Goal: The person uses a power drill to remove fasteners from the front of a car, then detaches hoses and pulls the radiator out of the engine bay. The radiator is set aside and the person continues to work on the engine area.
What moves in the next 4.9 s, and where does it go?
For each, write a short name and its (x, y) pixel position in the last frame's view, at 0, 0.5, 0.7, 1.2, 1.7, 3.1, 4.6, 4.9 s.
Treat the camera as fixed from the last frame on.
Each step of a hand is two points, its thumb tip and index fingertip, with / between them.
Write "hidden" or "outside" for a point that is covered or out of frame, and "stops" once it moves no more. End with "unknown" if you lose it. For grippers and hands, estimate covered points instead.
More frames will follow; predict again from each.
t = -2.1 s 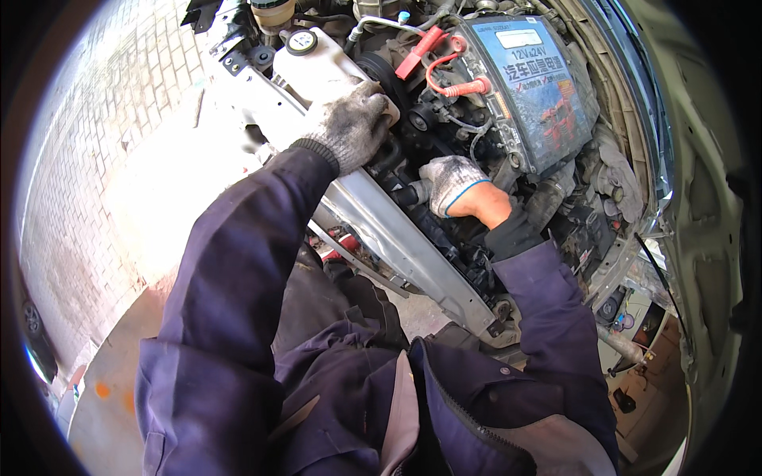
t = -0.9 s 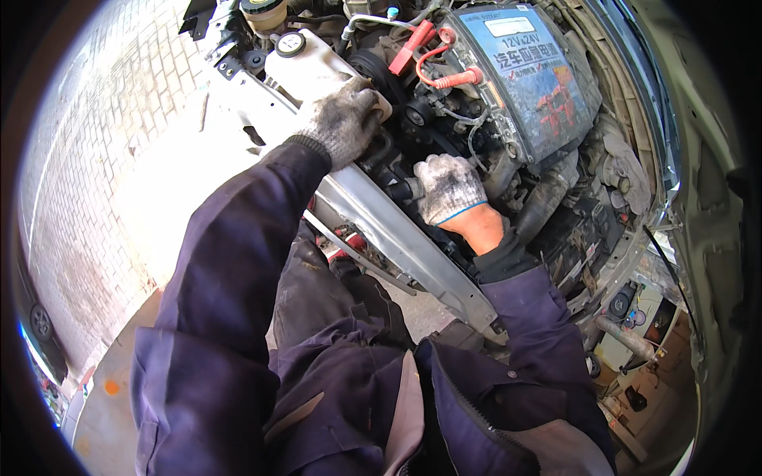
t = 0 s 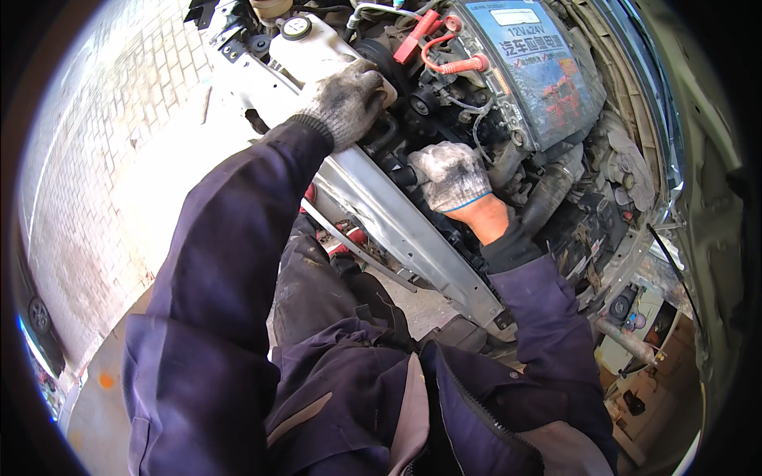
right hand: (426, 175)/(417, 165) (420, 188)/(410, 156) (421, 188)/(411, 157) (443, 176)/(439, 166) (446, 178)/(443, 168) (438, 169)/(439, 163) (426, 169)/(438, 162) (433, 167)/(436, 163)

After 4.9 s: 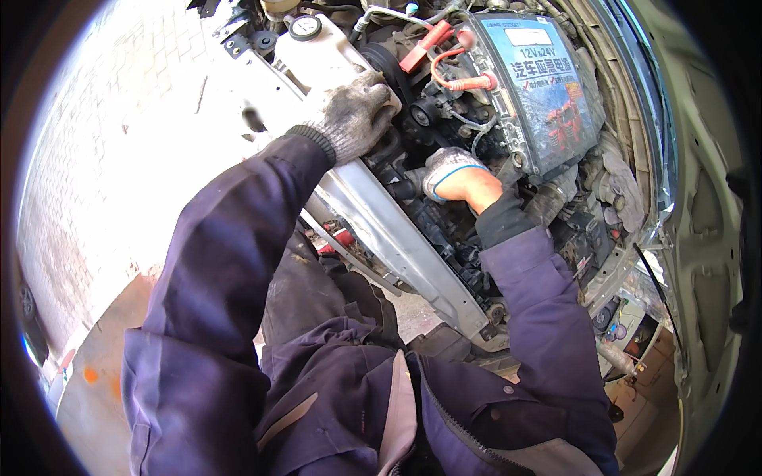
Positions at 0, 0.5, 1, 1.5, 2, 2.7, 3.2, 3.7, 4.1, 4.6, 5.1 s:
gray rubber radiator hose: (446, 177) (451, 180) (450, 182) (448, 183) (446, 184) (447, 186) (444, 189) (444, 190) (450, 179) (457, 180) (463, 175)
left hand: (387, 114)/(385, 100) (386, 113)/(384, 102) (385, 115)/(383, 99) (384, 111)/(382, 98) (381, 111)/(382, 97) (381, 109)/(382, 95) (378, 108)/(380, 95) (375, 106)/(380, 93) (369, 103)/(374, 91) (432, 157)/(422, 151) (473, 157)/(450, 162)
right hand: (429, 179)/(432, 174) (435, 184)/(432, 175) (427, 193)/(410, 166) (416, 201)/(412, 173) (420, 189)/(414, 177) (412, 200)/(410, 174) (412, 199)/(412, 175) (411, 199)/(408, 172) (445, 190)/(458, 169) (480, 174)/(466, 167) (481, 161)/(467, 157)

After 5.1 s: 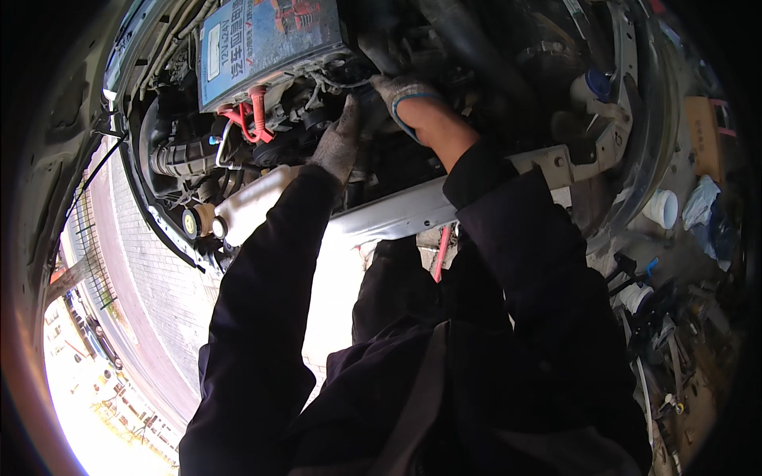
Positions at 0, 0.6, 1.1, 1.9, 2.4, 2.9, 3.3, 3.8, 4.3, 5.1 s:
gray rubber radiator hose: (370, 108) (374, 111) (374, 108) (369, 108) (365, 110) (373, 112) (376, 111) (387, 116) (377, 110) (379, 103)
left hand: (351, 95)/(371, 106) (359, 108)/(358, 111) (363, 122)/(371, 114) (355, 131)/(356, 113) (353, 139)/(360, 126) (385, 145)/(394, 122) (389, 140)/(402, 114) (395, 141)/(399, 123) (378, 144)/(376, 137) (381, 116)/(390, 101)
right hand: (368, 77)/(375, 82) (365, 79)/(370, 79) (365, 81)/(368, 80) (363, 75)/(370, 61) (362, 83)/(367, 80) (379, 84)/(387, 84) (386, 87)/(401, 84) (382, 83)/(407, 80) (378, 80)/(392, 78) (362, 65)/(368, 64)

